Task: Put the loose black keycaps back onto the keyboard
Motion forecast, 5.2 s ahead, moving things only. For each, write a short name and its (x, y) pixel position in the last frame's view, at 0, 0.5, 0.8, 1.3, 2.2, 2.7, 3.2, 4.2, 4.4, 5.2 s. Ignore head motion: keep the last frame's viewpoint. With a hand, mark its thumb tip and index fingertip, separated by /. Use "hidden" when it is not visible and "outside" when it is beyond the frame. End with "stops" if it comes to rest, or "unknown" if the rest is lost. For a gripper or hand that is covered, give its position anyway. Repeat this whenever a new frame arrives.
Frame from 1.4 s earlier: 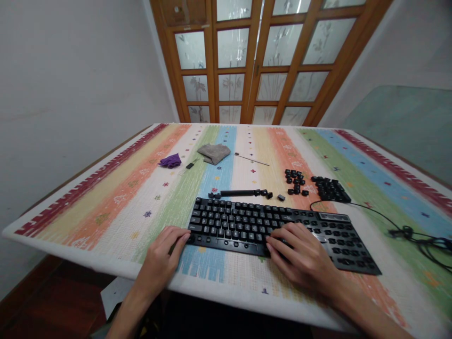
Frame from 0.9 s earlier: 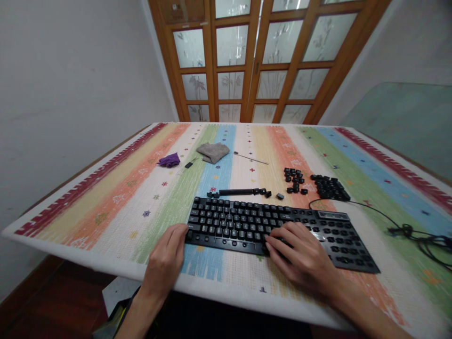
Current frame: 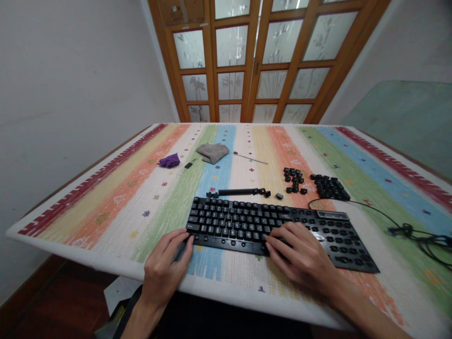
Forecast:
black keycap: (208, 194) (208, 194) (208, 194) (208, 194) (208, 194) (198, 212) (200, 229) (200, 237) stops
left hand: (190, 240)/(191, 235) (191, 242)/(194, 237) (192, 241)/(195, 240) (190, 243)/(194, 241) (184, 246)/(187, 237) (190, 239)/(186, 224) (195, 238)/(199, 232) stops
right hand: (271, 243)/(266, 243) (272, 243)/(267, 244) (267, 242)/(262, 245) (216, 196)/(216, 197) (213, 195)/(210, 194) (199, 217)/(201, 213) (201, 235)/(202, 229) (209, 242)/(204, 238) (206, 242)/(204, 242) (202, 243)/(204, 247)

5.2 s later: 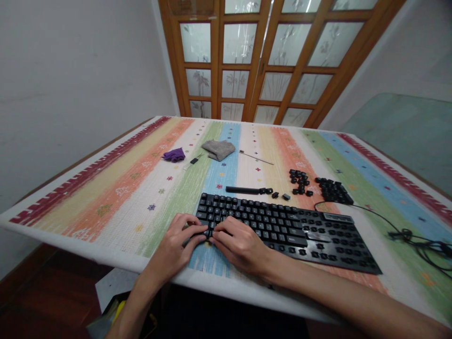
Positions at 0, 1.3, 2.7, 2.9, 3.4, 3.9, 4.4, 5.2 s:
long black spacebar keycap: (242, 190) (242, 190) (242, 190) (244, 190) (244, 184) (252, 201) (258, 223) (253, 239)
left hand: (202, 233)/(210, 229) (204, 237)/(209, 229) (208, 235)/(219, 234) (209, 233)/(217, 227) (219, 229)/(224, 224) (224, 236)/(225, 238) (224, 235)/(229, 230) (224, 235)/(236, 229)
right hand: (213, 239)/(214, 244) (216, 240)/(215, 242) (255, 187)/(252, 188) (250, 190)/(248, 190) (251, 190)/(248, 189) (263, 209)/(254, 205) (273, 229)/(262, 225) (262, 240)/(253, 237)

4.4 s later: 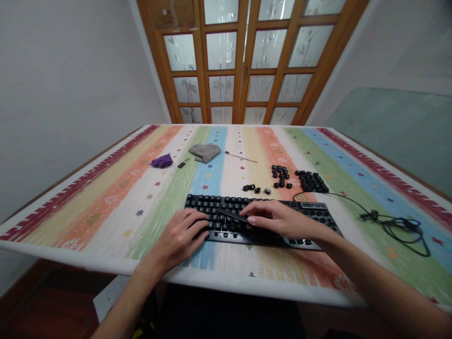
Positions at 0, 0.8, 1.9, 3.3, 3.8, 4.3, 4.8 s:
long black spacebar keycap: (232, 216) (230, 231) (226, 232) stops
left hand: (206, 231)/(210, 226) (206, 231)/(216, 224) (205, 232)/(210, 231) (203, 233)/(208, 228) (204, 234)/(208, 230) (206, 234)/(210, 232) (210, 236)/(212, 236)
right hand: (248, 221)/(240, 218) (240, 232)/(233, 231) (241, 230)/(239, 231) (234, 228)/(233, 232) (235, 229)/(233, 233) (236, 231)/(233, 235) (247, 237)/(242, 236)

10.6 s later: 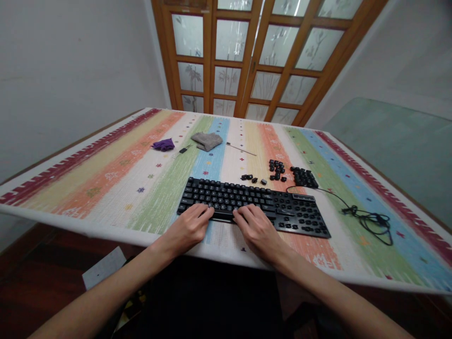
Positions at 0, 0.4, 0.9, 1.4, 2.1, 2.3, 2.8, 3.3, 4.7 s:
left hand: (208, 219)/(215, 216) (206, 220)/(213, 219) (206, 220)/(214, 219) (207, 219)/(211, 218) (206, 221)/(214, 218) (206, 223)/(213, 218) (214, 228)/(219, 216) (211, 224)/(219, 217) (218, 218)/(223, 217)
right hand: (239, 220)/(233, 215) (238, 219)/(232, 218) (237, 220)/(231, 218) (233, 219)/(232, 218) (230, 220)/(228, 215) (230, 220)/(228, 215) (230, 226)/(228, 223) (235, 227)/(228, 216) (238, 203)/(243, 204)

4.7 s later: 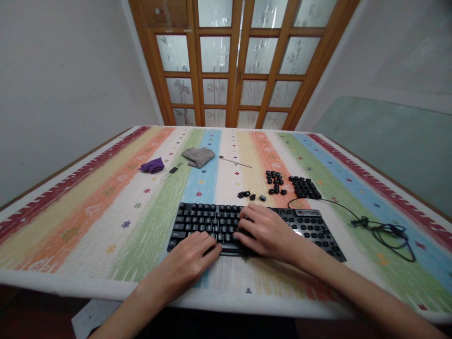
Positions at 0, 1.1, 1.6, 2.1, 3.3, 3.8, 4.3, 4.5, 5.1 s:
black keycap: (241, 195) (244, 206) (247, 249) (246, 250) hidden hidden (250, 249) (250, 249) hidden
black keycap: (246, 194) (246, 194) (246, 194) (246, 194) (246, 193) (244, 191) (244, 190) (250, 210) (259, 250)
left hand: (215, 256)/(221, 252) (222, 268)/(230, 250) (238, 262)/(244, 252) (236, 257)/(242, 249) (253, 276)/(256, 247) (250, 286)/(260, 263) (251, 295)/(258, 283) (248, 289)/(259, 279) (256, 255)/(259, 246)
right hand: (236, 232)/(243, 231) (248, 209)/(246, 208) (255, 251)/(249, 249) (255, 251)/(250, 250) (248, 198)/(247, 200) (247, 191)/(243, 193) (247, 193)/(243, 193) (253, 213)/(250, 212) (265, 254)/(260, 250)

